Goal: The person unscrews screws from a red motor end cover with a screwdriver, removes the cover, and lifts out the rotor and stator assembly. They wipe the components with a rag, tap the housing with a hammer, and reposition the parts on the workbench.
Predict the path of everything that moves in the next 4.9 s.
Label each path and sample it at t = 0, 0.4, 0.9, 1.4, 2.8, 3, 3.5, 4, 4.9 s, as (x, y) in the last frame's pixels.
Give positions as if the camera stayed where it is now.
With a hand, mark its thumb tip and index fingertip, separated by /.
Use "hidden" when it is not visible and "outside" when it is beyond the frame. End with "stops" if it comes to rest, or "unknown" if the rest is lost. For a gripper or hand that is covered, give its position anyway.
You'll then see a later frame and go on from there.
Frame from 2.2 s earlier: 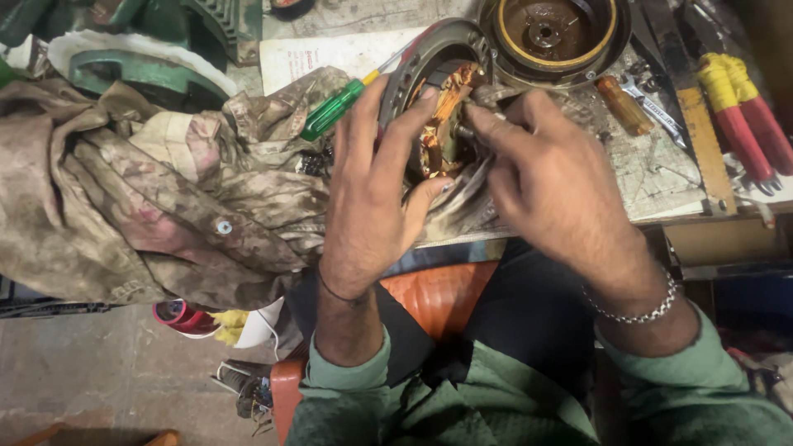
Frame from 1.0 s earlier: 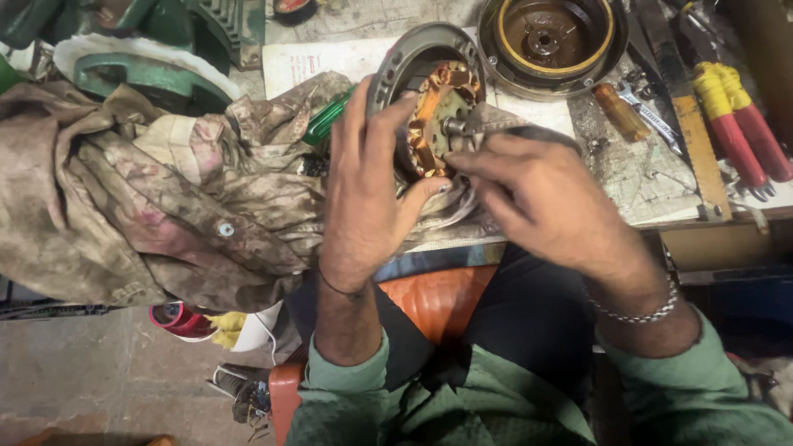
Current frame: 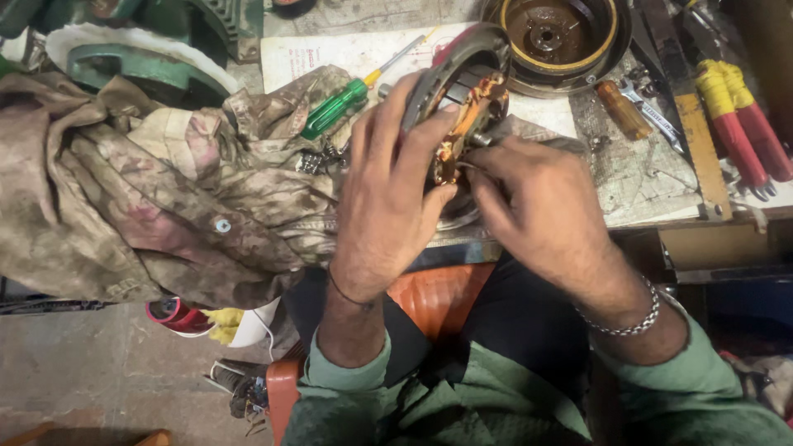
red motor cover with copper stator and shaft: (458, 104) (450, 106) (426, 106) (422, 100) stops
left hand: (454, 195)/(447, 111) (453, 191)/(434, 99) (440, 175)/(347, 52) (520, 243)/(487, 152) (444, 197)/(449, 121) (450, 228)/(471, 151) (400, 177)/(372, 101) (379, 157)/(350, 105) (516, 204)/(520, 166)
right hand: (476, 181)/(474, 165) (536, 147)/(530, 134) (567, 132)/(558, 101) (588, 118)/(598, 88) (534, 185)/(526, 147) (516, 205)/(511, 153) (535, 192)/(536, 136) (513, 204)/(505, 169) (529, 156)/(563, 157)

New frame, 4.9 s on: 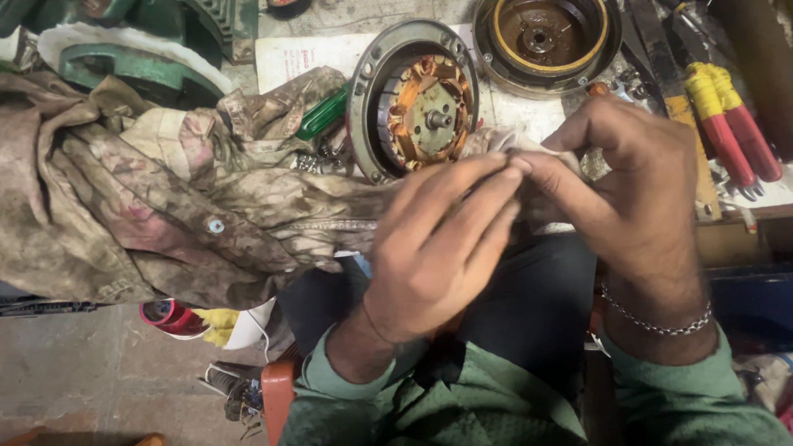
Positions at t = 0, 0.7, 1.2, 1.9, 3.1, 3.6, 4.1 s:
red motor cover with copper stator and shaft: (414, 104) (414, 104) (414, 104) (415, 88) (418, 91) (421, 98) (415, 88)
left hand: (508, 203)/(511, 165) (484, 184)/(441, 139) (437, 173)/(400, 146) (426, 165)/(400, 77) (425, 162)/(400, 73) (433, 160)/(401, 75) (436, 162)/(407, 76)
right hand: (522, 156)/(555, 157) (494, 140)/(505, 114) (468, 161)/(485, 126) (437, 139)/(434, 121) (446, 157)/(435, 130) (492, 112)/(489, 90) (453, 95)/(454, 83)

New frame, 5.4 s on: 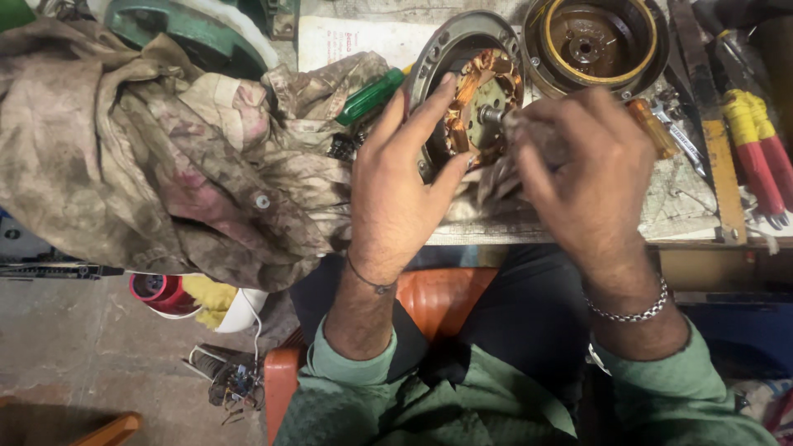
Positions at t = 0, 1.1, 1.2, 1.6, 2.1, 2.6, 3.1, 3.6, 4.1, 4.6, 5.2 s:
stained beige rag: (221, 164) (223, 163) (223, 161) (223, 161) (221, 160) (220, 163) (222, 160) (218, 165) (168, 154) (150, 133) (142, 140)
left hand: (474, 162)/(452, 73) (470, 159)/(453, 72) (469, 159)/(453, 73) (468, 161)/(454, 71) (472, 158)/(451, 68) (536, 191)/(529, 130) (480, 168)/(470, 123) (502, 173)/(508, 128) (115, 183)/(15, 170) (153, 166)/(82, 109) (202, 188)/(184, 116)
right hand: (525, 133)/(534, 120) (513, 114)/(516, 103) (505, 116)/(509, 104) (512, 117)/(508, 98) (540, 143)/(549, 121) (572, 139)/(566, 131) (577, 125)/(553, 114) (602, 169)/(629, 139) (646, 125)/(672, 117) (633, 136)/(678, 110) (502, 199)/(510, 136)

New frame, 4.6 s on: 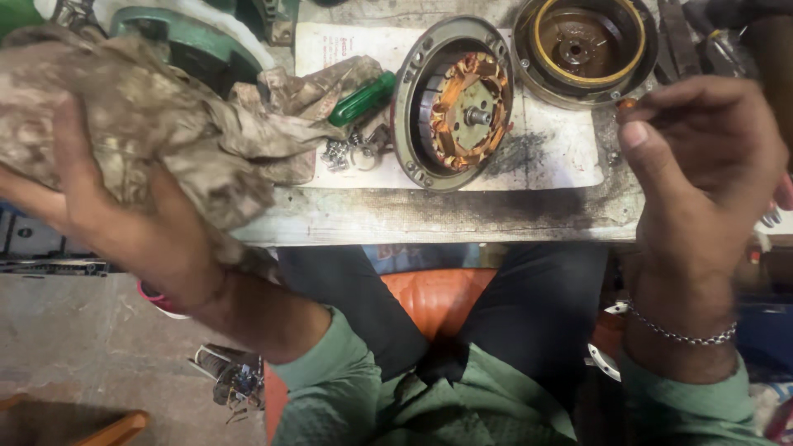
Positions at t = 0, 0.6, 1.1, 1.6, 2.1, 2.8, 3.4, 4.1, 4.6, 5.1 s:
red motor cover with copper stator and shaft: (454, 104) (454, 104) (454, 104) (467, 109) (522, 124) (514, 128) (516, 127) (515, 128) (557, 132) (542, 127)
stained beige rag: (155, 136) (147, 143) (164, 153) stops
left hand: (157, 168)/(90, 113) (205, 189)/(187, 120) (452, 146)/(387, 72) (435, 145)/(413, 91) (518, 229)/(489, 107) (497, 252)/(511, 129) (498, 250)/(510, 127) (502, 247)/(512, 123) (536, 274)/(512, 96) (526, 231)/(444, 58)
right hand: (621, 135)/(664, 109) (496, 198)/(503, 136) (491, 190)/(523, 96) (479, 213)/(544, 70) (511, 209)/(565, 85) (506, 214)/(542, 97) (503, 221)/(541, 101) (530, 145)/(536, 86) (542, 182)/(593, 97) (590, 158)/(608, 82)

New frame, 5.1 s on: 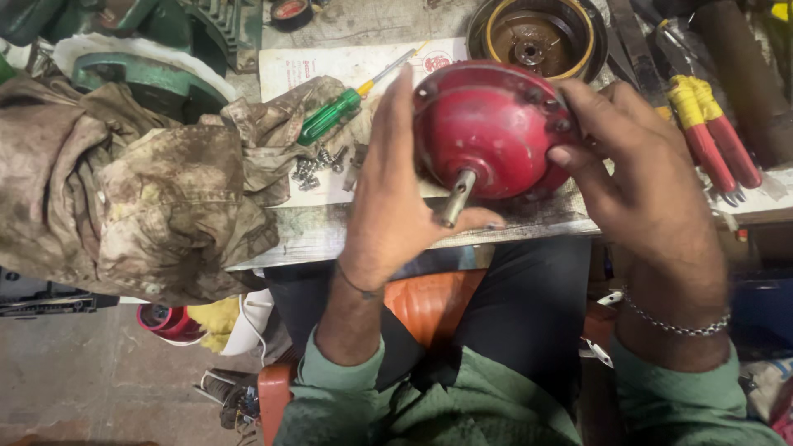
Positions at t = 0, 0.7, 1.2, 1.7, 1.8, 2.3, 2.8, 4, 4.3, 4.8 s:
red motor cover with copper stator and shaft: (493, 130) (488, 127) (490, 128) (490, 128) (476, 125) (464, 119) (463, 115) (429, 77) (440, 60) (432, 45)
hammer with wooden handle: (739, 62) (739, 62) (739, 62) (739, 62) (739, 62) (739, 62) (733, 40) (672, 157) (617, 202) (715, 229)
left hand: (501, 231)/(399, 72) (373, 183)/(349, 102) (465, 226)/(418, 92) (513, 184)/(441, 92) (501, 170)/(429, 92) (488, 150)/(422, 87) (490, 145)/(424, 74) (456, 90)/(422, 17) (470, 69)/outside (461, 56)/outside
right hand: (555, 154)/(562, 80) (565, 138)/(563, 70) (560, 142)/(553, 74) (563, 133)/(560, 62) (609, 109)/(612, 51) (709, 88)/(749, 72) (704, 61)/(737, 36) (603, 198)/(674, 123) (579, 217)/(631, 148) (615, 234)/(689, 157)

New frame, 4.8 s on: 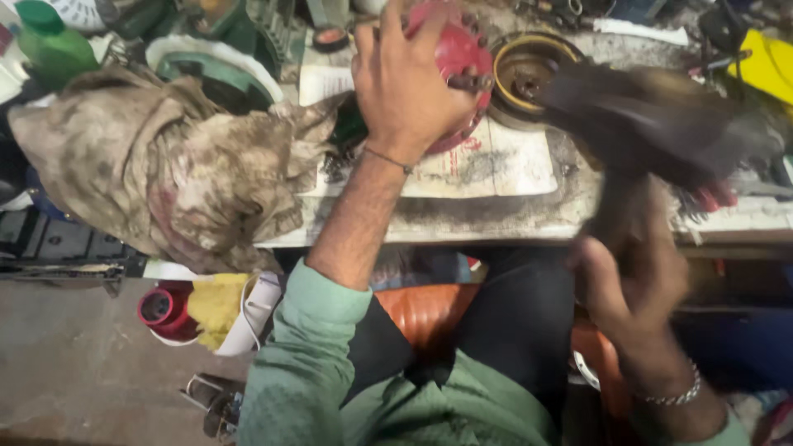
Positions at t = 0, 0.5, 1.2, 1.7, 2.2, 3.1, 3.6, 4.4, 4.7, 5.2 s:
red motor cover with copper stator and shaft: (446, 74) (448, 73) (468, 70) (484, 53) (468, 56) (482, 43) (467, 52) (432, 109) stops
hammer with wooden handle: (634, 164) (698, 198) (715, 249) (596, 156) (574, 151) (554, 163) (591, 172) (589, 155) (618, 166) (648, 177)
left hand: (470, 85)/(453, 9) (477, 85)/outside (493, 67)/outside (493, 78)/(471, 12) (494, 68)/outside (492, 41)/(481, 3) (480, 62)/(478, 17) (456, 106)/(419, 29) (463, 115)/(414, 36) (460, 112)/(416, 40)
right hand: (597, 242)/(658, 178) (614, 246)/(687, 202) (569, 264)/(602, 222) (577, 238)/(623, 193) (571, 238)/(608, 190) (565, 239)/(604, 188) (592, 225)/(634, 171) (579, 196)/(554, 176) (574, 214)/(615, 152) (578, 213)/(612, 178)

